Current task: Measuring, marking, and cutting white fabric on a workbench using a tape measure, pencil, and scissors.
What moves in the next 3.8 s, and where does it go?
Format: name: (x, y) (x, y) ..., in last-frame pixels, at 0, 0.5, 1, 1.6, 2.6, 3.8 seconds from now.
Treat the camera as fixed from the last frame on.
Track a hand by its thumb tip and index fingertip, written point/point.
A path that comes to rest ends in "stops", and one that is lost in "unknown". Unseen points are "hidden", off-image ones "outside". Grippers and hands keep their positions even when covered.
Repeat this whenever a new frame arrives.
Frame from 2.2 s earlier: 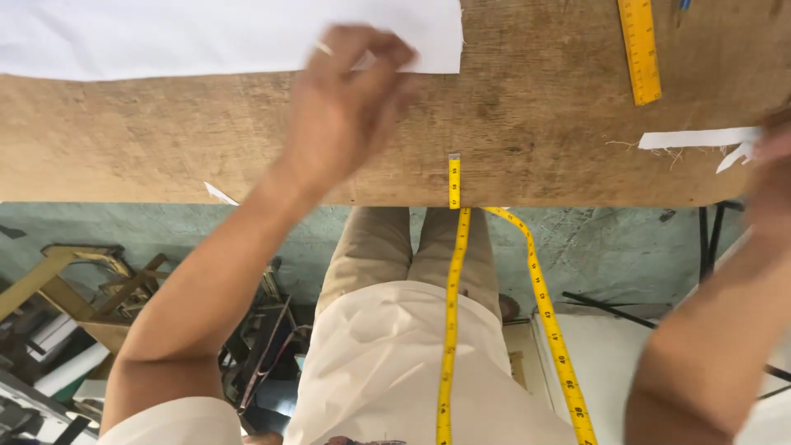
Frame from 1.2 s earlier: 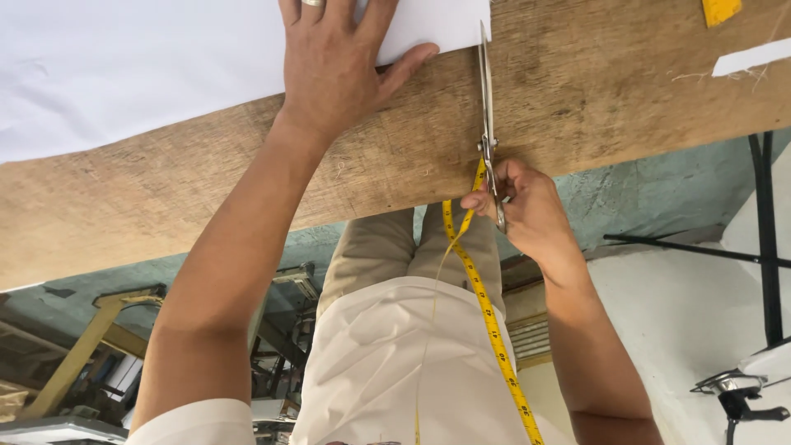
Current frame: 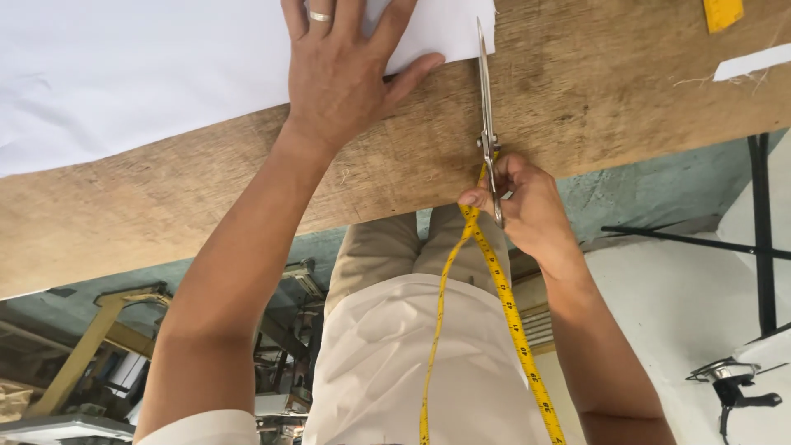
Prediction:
large metal tailor's scissors: (488, 133) (489, 134) (491, 123) (494, 103) (513, 77) (522, 15)
right hand: (463, 195)/(487, 192) (463, 199)/(492, 198) (473, 180)/(498, 189) (478, 163)/(510, 169) (494, 152)/(548, 151) (521, 92)/(561, 80)

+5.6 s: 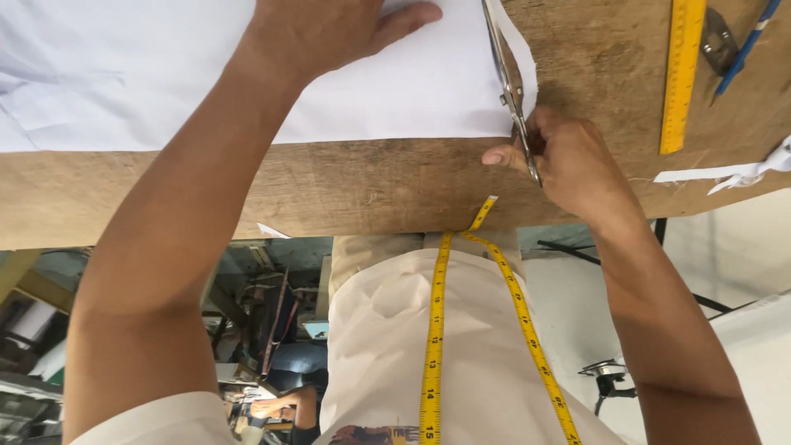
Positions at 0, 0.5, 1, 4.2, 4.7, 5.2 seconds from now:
large metal tailor's scissors: (512, 94) (489, 82) (473, 68) (567, 147) (554, 114) (519, 77)
right hand: (487, 153)/(529, 157) (453, 143)/(510, 145) (435, 129)/(491, 138) (549, 200)/(599, 204) (546, 181)/(592, 175) (491, 143)/(554, 131)

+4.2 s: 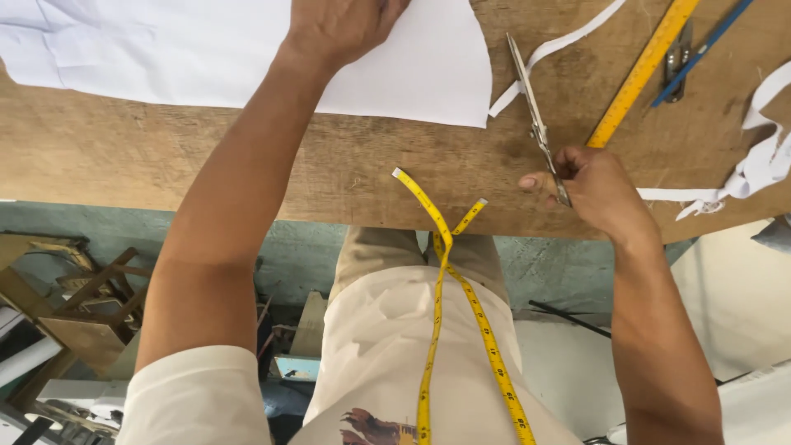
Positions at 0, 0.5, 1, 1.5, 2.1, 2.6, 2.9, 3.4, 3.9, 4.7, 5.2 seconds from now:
large metal tailor's scissors: (538, 126) (522, 79) (491, 24) (472, 17) outside outside outside outside outside (497, 20) outside
right hand: (522, 179)/(569, 184) (517, 153)/(561, 154) (467, 110)/(525, 105) (441, 105)/(501, 111) (420, 84)/(474, 98) (404, 70)/(458, 88) (397, 55)/(449, 79) (417, 82)/(460, 97) (448, 94)/(481, 103) (503, 118)/(528, 115) (411, 81)/(469, 92)

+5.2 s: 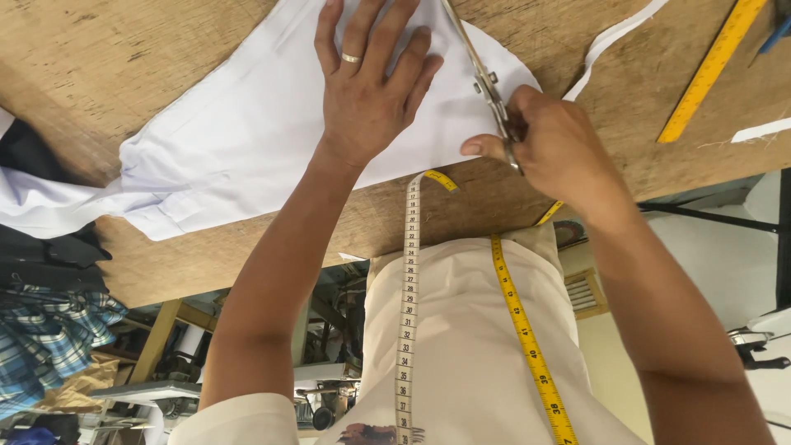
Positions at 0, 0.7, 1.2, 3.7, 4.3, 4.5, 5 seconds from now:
large metal tailor's scissors: (488, 84) (458, 68) (448, 64) (745, 26) stops
left hand: (439, 51)/(421, 39) (437, 49)/(420, 37) (438, 46)/(420, 34) (297, 173)/(248, 160) (360, 87)/(310, 31) (401, 81)/(354, 16) unknown
right hand: (464, 149)/(526, 136) (428, 127)/(490, 125) (424, 118)/(486, 126) (521, 200)/(518, 168) (474, 189)/(475, 157) (521, 153)/(538, 116) (517, 177)/(520, 144)

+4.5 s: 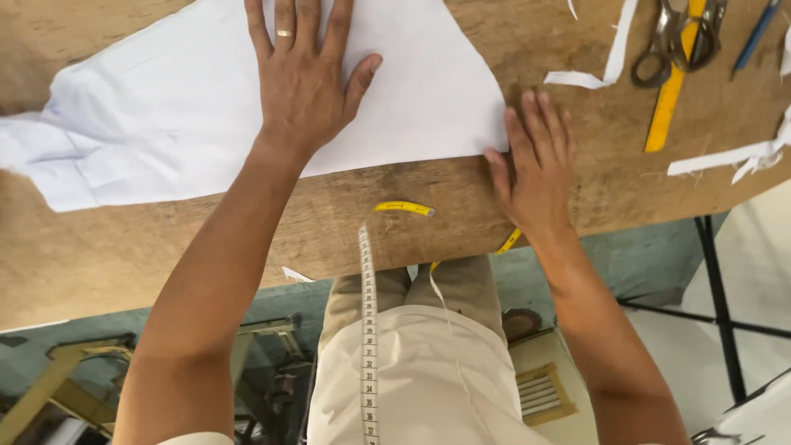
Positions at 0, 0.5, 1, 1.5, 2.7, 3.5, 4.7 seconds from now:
large metal tailor's scissors: (674, 27) (674, 27) (674, 27) (674, 27) (678, 22) (550, 104) (519, 97)
right hand: (488, 150)/(505, 111) (483, 187)/(487, 150) (522, 194)/(517, 162) (522, 191)/(518, 160) (675, 72)/(690, 51) (557, 175)/(606, 151) (521, 157)/(564, 140)

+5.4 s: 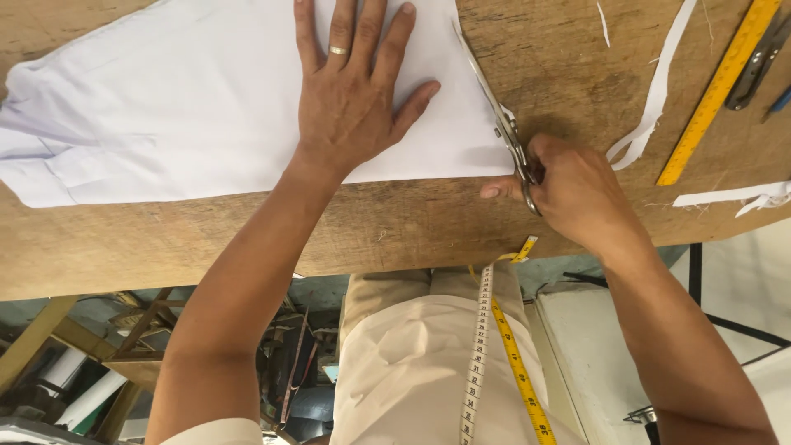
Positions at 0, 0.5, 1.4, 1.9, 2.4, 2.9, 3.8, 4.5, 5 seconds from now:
large metal tailor's scissors: (507, 126) (489, 112) (473, 100) (481, 95) (517, 110) (473, 100) (445, 87) (438, 61) (436, 32)
left hand: (439, 77)/(408, 9) (437, 77)/(414, 11) (441, 79)/(427, 5) (435, 73)/(420, 5) (433, 74)/(420, 6) (435, 78)/(421, 8) (433, 75)/(417, 8) stops
right hand: (482, 192)/(540, 183) (459, 180)/(517, 167) (442, 172)/(506, 173) (449, 177)/(507, 173) (518, 183)/(567, 167) (443, 174)/(504, 164) (411, 158)/(471, 163) (399, 130)/(461, 148) (397, 101)/(461, 119)

